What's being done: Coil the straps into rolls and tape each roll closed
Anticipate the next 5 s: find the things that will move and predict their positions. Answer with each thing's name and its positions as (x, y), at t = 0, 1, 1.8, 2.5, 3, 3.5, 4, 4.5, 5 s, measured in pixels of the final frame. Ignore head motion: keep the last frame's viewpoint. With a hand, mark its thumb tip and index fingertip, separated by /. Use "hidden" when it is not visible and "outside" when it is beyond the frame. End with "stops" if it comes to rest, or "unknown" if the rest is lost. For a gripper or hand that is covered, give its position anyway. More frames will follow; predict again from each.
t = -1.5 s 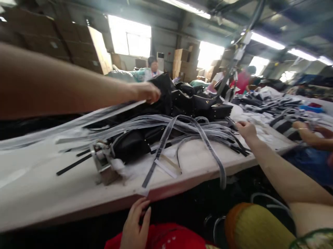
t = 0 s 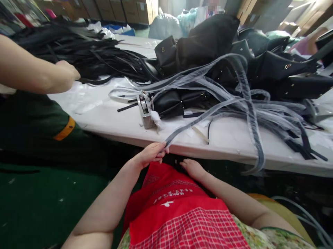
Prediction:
black strap in clear plastic sleeve: (229, 102) (214, 113) (219, 123) (210, 143) (211, 140) (209, 142) (203, 144) (199, 139) (192, 150)
left hand: (168, 142)/(169, 152) (155, 142)/(158, 152) (189, 160)/(184, 178) (219, 141)/(223, 150) (225, 142)/(231, 145) (216, 125)/(232, 146) (204, 137)/(210, 160) (214, 148)/(207, 148) (190, 134)/(203, 151)
right hand: (184, 166)/(181, 163) (179, 161)/(175, 160) (194, 156)/(185, 151) (201, 171)/(197, 179) (203, 172)/(194, 171) (203, 169)/(197, 168) (217, 152)/(217, 139) (210, 156)/(205, 165) (202, 150)/(187, 155)

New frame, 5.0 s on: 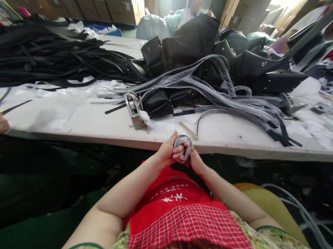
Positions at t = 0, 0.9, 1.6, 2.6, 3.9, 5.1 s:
black strap in clear plastic sleeve: (182, 147) (178, 177) (179, 174) (178, 174) (184, 179) (178, 170)
narrow paper strip: (188, 130) (188, 124) (209, 160) (195, 173) (190, 171) (183, 166)
left hand: (178, 131)/(190, 146) (178, 163)/(183, 169) (179, 160)/(184, 165) (179, 160)/(184, 165) (190, 178)/(190, 180) (184, 170)/(176, 164)
right hand: (190, 146)/(177, 152) (195, 129)/(193, 130) (205, 162)/(200, 163) (196, 173)/(193, 171) (187, 159)/(184, 168) (185, 168)/(186, 167)

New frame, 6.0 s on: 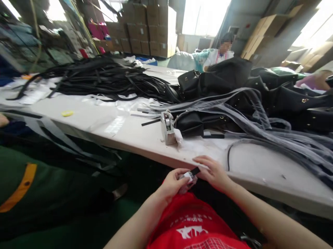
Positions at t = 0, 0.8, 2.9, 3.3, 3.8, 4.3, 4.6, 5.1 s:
black strap in clear plastic sleeve: (189, 179) (177, 175) hidden hidden hidden hidden hidden hidden
black strap in clear plastic sleeve: hidden hidden hidden hidden hidden hidden (219, 102) (284, 123)
narrow paper strip: (187, 177) (175, 173) hidden hidden hidden hidden hidden hidden
sleeved black strap with curved bare end: (265, 145) (265, 145) (265, 145) (272, 146) (280, 152) (276, 149) stops
left hand: (194, 178)/(191, 172) (180, 172)/(177, 168) (206, 172)/(205, 164) (203, 170)/(202, 165) (207, 168)/(203, 161) (196, 162)/(195, 155) (195, 161)/(196, 154) (235, 166)/(232, 140)
right hand: (200, 168)/(191, 161) (172, 144)/(173, 148) unknown

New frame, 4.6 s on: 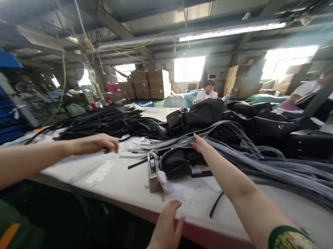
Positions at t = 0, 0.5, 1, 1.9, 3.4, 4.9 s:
black strap in clear plastic sleeve: (200, 137) (249, 164) outside (218, 236) outside (227, 246)
left hand: (180, 217)/(181, 205) (210, 229)/(196, 193) outside (219, 221)/(230, 241) outside outside
right hand: (193, 134)/(190, 138) (265, 169)/(262, 167) unknown

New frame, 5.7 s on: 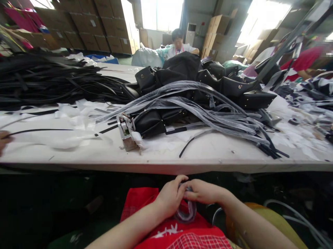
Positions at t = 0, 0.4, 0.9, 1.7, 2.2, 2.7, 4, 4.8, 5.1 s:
black strap in clear plastic sleeve: (185, 206) (179, 192) (176, 184) (180, 200) (183, 204) (183, 205) (209, 220) (190, 205) (188, 207)
narrow paper strip: hidden hidden hidden (195, 147) (196, 146) (197, 144) (198, 126) (195, 209) (190, 190)
left hand: (186, 184)/(188, 181) (175, 180)/(180, 188) (172, 174)/(177, 181) (181, 183)/(186, 189) (183, 184)/(188, 190) (183, 187)/(188, 192) (213, 218)/(218, 223) (191, 186)/(196, 192) (189, 187)/(196, 192)
right hand: (185, 198)/(187, 201) (185, 127)/(184, 128) (181, 125)/(182, 126) (202, 150)/(202, 150) (203, 150)/(202, 151) (203, 147)/(203, 148) (198, 127)/(193, 132) (201, 209)/(209, 216) (190, 200)/(195, 203)

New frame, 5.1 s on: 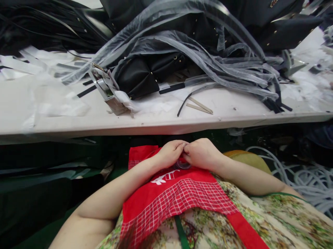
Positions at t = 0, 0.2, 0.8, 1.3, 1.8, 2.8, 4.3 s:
black strap in clear plastic sleeve: (183, 160) (183, 157) (185, 164) (184, 163) (173, 157) (138, 155) (134, 139)
narrow paper strip: (186, 147) (193, 154) (188, 150) (187, 146) (174, 148) (138, 153) (132, 133)
left hand: (185, 145)/(192, 148) (182, 145)/(189, 147) (187, 156)/(189, 158) (186, 153)/(181, 151) (176, 151)/(176, 148) (138, 155)/(141, 149) (136, 143)/(135, 133)
right hand: (185, 154)/(190, 156) (187, 156)/(191, 157) (185, 146)/(186, 152) (186, 151)/(188, 154) (184, 154)/(172, 147) (103, 99)/(108, 98) (131, 147)/(136, 146)

